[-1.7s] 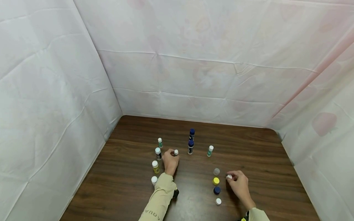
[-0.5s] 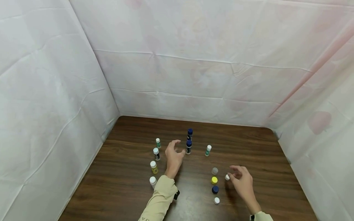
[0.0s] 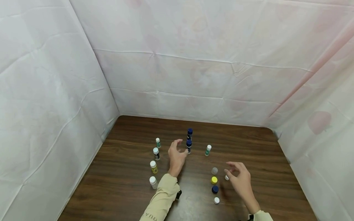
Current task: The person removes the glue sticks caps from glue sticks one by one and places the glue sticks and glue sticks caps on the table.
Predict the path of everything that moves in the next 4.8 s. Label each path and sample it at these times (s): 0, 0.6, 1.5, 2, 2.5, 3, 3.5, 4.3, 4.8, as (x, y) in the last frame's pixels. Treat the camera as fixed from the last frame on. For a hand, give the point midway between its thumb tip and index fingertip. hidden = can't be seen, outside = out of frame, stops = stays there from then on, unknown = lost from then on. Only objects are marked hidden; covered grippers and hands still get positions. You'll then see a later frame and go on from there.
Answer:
dark blue glue stick: (189, 149) (189, 149) (188, 148) (188, 149) (188, 149) (189, 151) (189, 153) (188, 157) (188, 158)
dark blue cap: (189, 142) (189, 142) (189, 142) (189, 142) (190, 143) (191, 146) (192, 147) (193, 151) (193, 153)
left hand: (184, 146) (187, 147) (188, 147) (189, 149) (189, 149) (190, 152) (190, 153) (189, 157) (189, 159)
right hand: (226, 169) (223, 165) (218, 163) (216, 163) (213, 159) (208, 155) (207, 155) (202, 154) (198, 155)

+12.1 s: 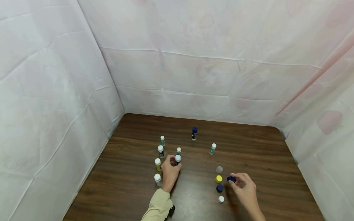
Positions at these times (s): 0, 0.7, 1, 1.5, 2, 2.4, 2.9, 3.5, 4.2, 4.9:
dark blue cap: (232, 179) (233, 184) (233, 185) (233, 187) stops
small green glue stick: (212, 151) (212, 151) (212, 151) (212, 151) (212, 151) (212, 151) (212, 150) (211, 149) (205, 152) (202, 156)
small white cap: (214, 145) (214, 145) (214, 145) (214, 145) (214, 145) (214, 145) (214, 146) (213, 145) (211, 150) (210, 155)
left hand: (178, 162) (186, 151) (195, 148) (204, 149) (209, 149) (210, 150) (213, 149) (212, 149) (208, 153) (207, 158)
right hand: (231, 181) (233, 185) (233, 187) (232, 189) (236, 186) (235, 178) (230, 165) (225, 160) (217, 155) (208, 157)

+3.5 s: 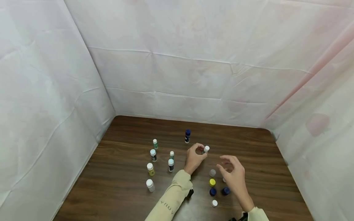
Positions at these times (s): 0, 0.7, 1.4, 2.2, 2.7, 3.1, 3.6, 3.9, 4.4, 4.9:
small green glue stick: (204, 152) (199, 156) (196, 160) (193, 166) (192, 168) (190, 169) (181, 172) (175, 173) (171, 177) (169, 180)
small white cap: (207, 149) (204, 154) (204, 160) (202, 166) (201, 166) (202, 163) (205, 166) (207, 166) (211, 168) (216, 176)
left hand: (206, 152) (202, 157) (201, 162) (197, 167) (196, 167) (192, 170) (181, 173) (176, 175) (172, 178) (172, 176)
right hand: (219, 163) (211, 159) (202, 162) (198, 167) (198, 167) (199, 167) (202, 169) (205, 169) (209, 171) (214, 178)

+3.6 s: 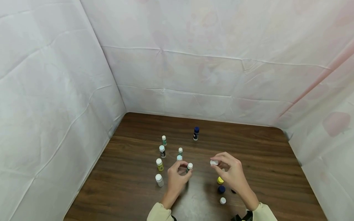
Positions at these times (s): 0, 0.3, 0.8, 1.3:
small green glue stick: (189, 168) (184, 169) (180, 173) (178, 176)
small white cap: (214, 163) (216, 163) (220, 166) (225, 173)
left hand: (189, 169) (184, 171) (180, 174) (180, 172)
right hand: (211, 166) (213, 166) (217, 168) (223, 175)

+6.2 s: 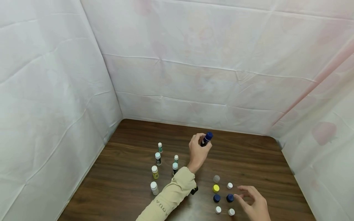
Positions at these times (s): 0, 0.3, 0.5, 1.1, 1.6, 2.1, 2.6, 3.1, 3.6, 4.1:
dark blue glue stick: (205, 142) (206, 146) (204, 151) (197, 167) (195, 177) (195, 181) (193, 180) (191, 180) (185, 182) (179, 184)
dark blue cap: (209, 136) (211, 140) (210, 146) (203, 162) (202, 172) (203, 177) (202, 177) (203, 174) (205, 174) (210, 177)
left hand: (208, 140) (210, 144) (207, 150) (201, 167) (199, 177) (200, 181) (198, 181) (194, 181) (187, 183) (180, 186)
right hand: (237, 195) (237, 190) (236, 187) (227, 181) (213, 176) (200, 181) (199, 180) (200, 178) (202, 177) (207, 180)

